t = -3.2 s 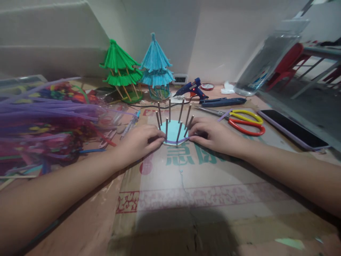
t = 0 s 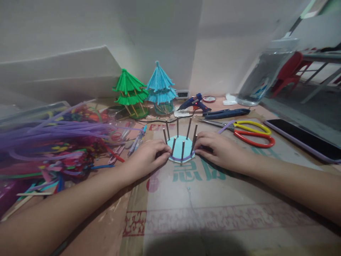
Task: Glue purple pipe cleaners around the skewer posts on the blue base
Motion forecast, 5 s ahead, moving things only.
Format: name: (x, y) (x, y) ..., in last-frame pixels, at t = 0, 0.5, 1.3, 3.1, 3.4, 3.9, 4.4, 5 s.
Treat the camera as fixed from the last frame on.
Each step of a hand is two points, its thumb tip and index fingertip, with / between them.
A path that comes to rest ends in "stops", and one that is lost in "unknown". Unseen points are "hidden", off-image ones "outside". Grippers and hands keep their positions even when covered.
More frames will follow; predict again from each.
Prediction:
purple pipe cleaner: (194, 154) (193, 154) (193, 154) (204, 148) (202, 148) stops
blue hot glue gun: (194, 102) (194, 102) (194, 102) (251, 167) (218, 160) (206, 173) stops
left hand: (169, 154)/(169, 158) (170, 156)/(172, 154) (163, 156)/(165, 156) (170, 161)/(169, 159) stops
right hand: (194, 150)/(194, 153) (194, 150)/(193, 153) (194, 155)/(195, 154) (226, 171)/(223, 167) (206, 171)/(210, 165) (200, 177)/(207, 170) (202, 177)/(208, 172) (203, 178)/(207, 174)

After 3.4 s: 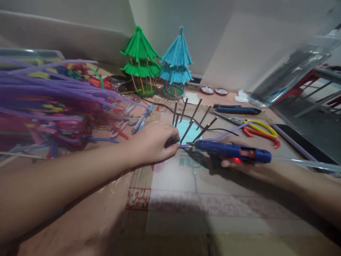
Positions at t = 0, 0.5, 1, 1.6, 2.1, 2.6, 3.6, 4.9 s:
purple pipe cleaner: (214, 139) (213, 139) (212, 138) (213, 138) (214, 137) (221, 137) (216, 138) (228, 138)
blue hot glue gun: (234, 152) (219, 162) (218, 162) (217, 162) (286, 127) (217, 79) (211, 88) (211, 88)
right hand: (216, 161)/(218, 157) (208, 166)/(215, 161) (209, 166)/(216, 163) (211, 167)/(215, 164) (269, 137)/(248, 134) (213, 87)/(214, 87) (214, 136)/(211, 131) (195, 155)/(186, 147)

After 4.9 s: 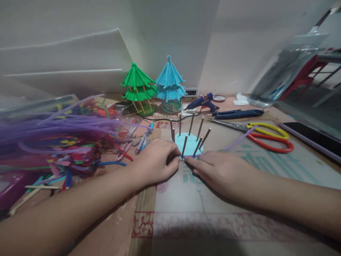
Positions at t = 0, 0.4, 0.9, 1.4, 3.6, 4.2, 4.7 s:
purple pipe cleaner: (225, 150) (220, 151) (223, 151) (215, 153) (220, 150) (220, 150) (227, 143)
small thread snips: hidden hidden hidden hidden (178, 144) (201, 167) (198, 151)
left hand: (177, 159)/(177, 159) (178, 158)/(177, 159) (178, 156)/(177, 159) (178, 157)/(176, 160) (172, 159)/(162, 172) (199, 177)/(188, 182) (175, 156)/(178, 151)
right hand: (197, 170)/(188, 162) (198, 171)/(188, 164) (197, 171)/(189, 164) (204, 159)/(207, 153) (214, 173)/(200, 166) (203, 173)/(201, 181) (206, 156)/(197, 150)

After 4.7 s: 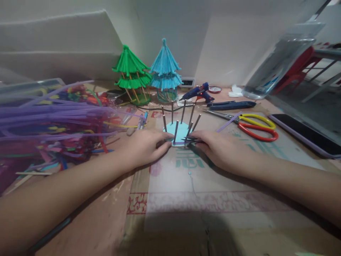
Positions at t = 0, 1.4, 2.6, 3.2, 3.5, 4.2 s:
purple pipe cleaner: (218, 131) (213, 136) stops
small thread snips: (191, 139) (182, 144) (183, 153) (185, 152) (189, 151) hidden
left hand: (168, 144)/(172, 139) (171, 144)/(175, 140) (172, 141)/(174, 143) (167, 141)/(172, 141) (190, 155)/(192, 154) (128, 116)/(130, 116)
right hand: (198, 144)/(190, 139) (189, 146)/(193, 146) (190, 155)/(192, 156) (196, 154)/(192, 155) (197, 155)/(190, 154) (190, 169)/(183, 164)

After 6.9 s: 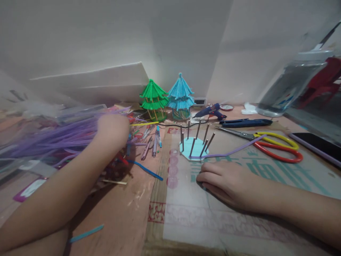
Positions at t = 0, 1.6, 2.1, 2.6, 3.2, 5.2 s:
bundle of colored pipe cleaners: (83, 135) (79, 145) (79, 141) (81, 141) (78, 143) (99, 133)
left hand: (124, 129)/(127, 132) (106, 110)/(109, 109) (108, 125)/(101, 117) (109, 128)/(102, 119) (106, 125)/(100, 116) (75, 102)/(73, 102)
right hand: (204, 182)/(200, 184) (146, 173)/(147, 172) (124, 144)/(128, 135) (136, 136)/(137, 136) (135, 157)/(140, 154) (127, 200)/(129, 202)

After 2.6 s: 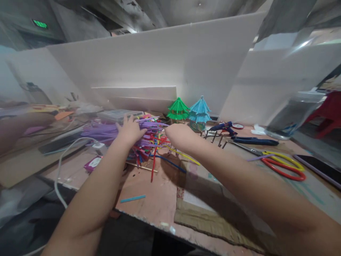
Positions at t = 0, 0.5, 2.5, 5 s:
blue base with skewer posts: (216, 143) (216, 143) (216, 143) (214, 150)
purple pipe cleaner: (253, 159) (253, 159) (253, 159) (233, 159)
blue hot glue gun: (224, 127) (224, 127) (224, 127) (260, 127)
left hand: (147, 129)/(141, 122) (147, 127)/(142, 120) (134, 109)/(131, 108) (205, 152)/(203, 155)
right hand: (171, 137)/(169, 137) (165, 153)/(168, 152) (176, 171)/(175, 174) (247, 135)/(247, 132)

